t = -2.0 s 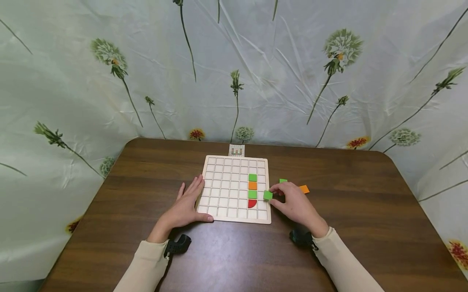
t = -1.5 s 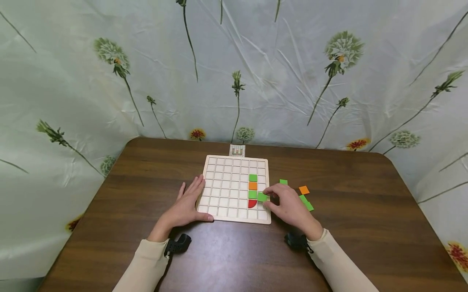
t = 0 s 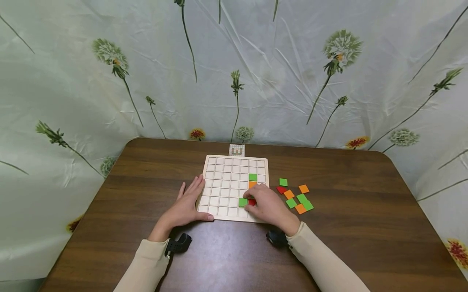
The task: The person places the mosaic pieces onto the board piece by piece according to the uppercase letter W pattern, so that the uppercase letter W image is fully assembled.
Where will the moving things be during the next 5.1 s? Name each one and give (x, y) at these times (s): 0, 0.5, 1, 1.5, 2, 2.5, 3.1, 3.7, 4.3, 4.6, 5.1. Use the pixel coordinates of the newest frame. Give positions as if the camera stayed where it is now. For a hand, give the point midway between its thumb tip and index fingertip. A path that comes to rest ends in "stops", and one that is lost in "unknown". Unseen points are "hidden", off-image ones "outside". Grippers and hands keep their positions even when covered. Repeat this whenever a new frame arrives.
right hand: (243, 205) (244, 204) (243, 205) (251, 201) (269, 198) (285, 194) (304, 188) stops

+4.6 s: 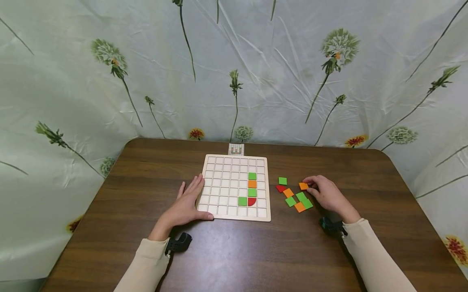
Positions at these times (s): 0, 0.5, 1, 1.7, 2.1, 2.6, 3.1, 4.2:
orange square mosaic tile: (303, 186) (301, 184) (291, 185) (274, 187) (265, 189) (251, 194) (241, 198) (233, 200)
right hand: (305, 187) (303, 186) (293, 187) (274, 190) (265, 192) (251, 197) (241, 201) (233, 202)

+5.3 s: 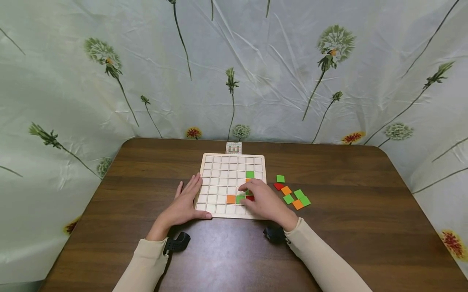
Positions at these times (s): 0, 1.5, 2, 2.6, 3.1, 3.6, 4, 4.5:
green square mosaic tile: (280, 178) (280, 178) (280, 178) (280, 178) (280, 175) (274, 174) (264, 177) (253, 184)
right hand: (238, 198) (277, 176) (281, 177) (281, 179) (281, 177) (274, 177) (264, 180) (252, 186)

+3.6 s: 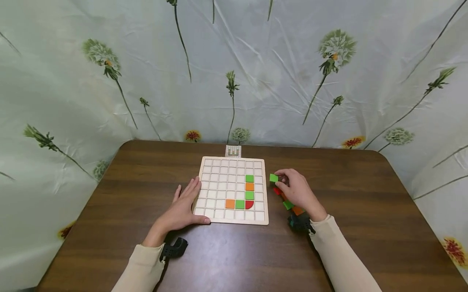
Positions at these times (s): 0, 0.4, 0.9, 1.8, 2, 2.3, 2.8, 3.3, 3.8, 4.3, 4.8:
green square mosaic tile: (274, 178) (264, 182) (253, 188) (236, 195) (234, 194) stops
right hand: (274, 181) (264, 184) (252, 190) (234, 196) (232, 196) (231, 195) (229, 195) (229, 195) (230, 194) (233, 193) (248, 190)

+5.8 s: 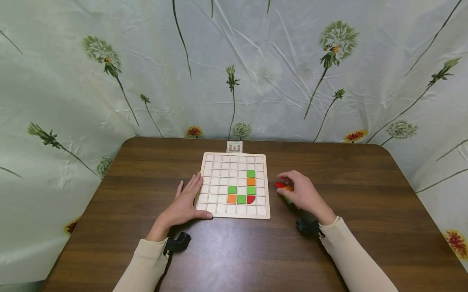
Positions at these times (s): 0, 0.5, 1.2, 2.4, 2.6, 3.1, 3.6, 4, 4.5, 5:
orange square mosaic tile: (288, 188) (288, 188) (288, 187) (288, 184) (288, 183) (284, 182) (273, 180) (266, 181) (256, 180) (247, 179)
right hand: (276, 185) (286, 188) (286, 186) (289, 185) (289, 184) (284, 184) (273, 182) (265, 182) (255, 182) (246, 181)

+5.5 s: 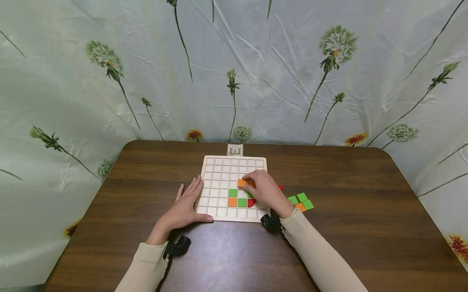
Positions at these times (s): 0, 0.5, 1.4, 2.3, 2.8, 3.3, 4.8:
right hand: (240, 185) (236, 185) (233, 184) (239, 182) (259, 184) (280, 188) (290, 201)

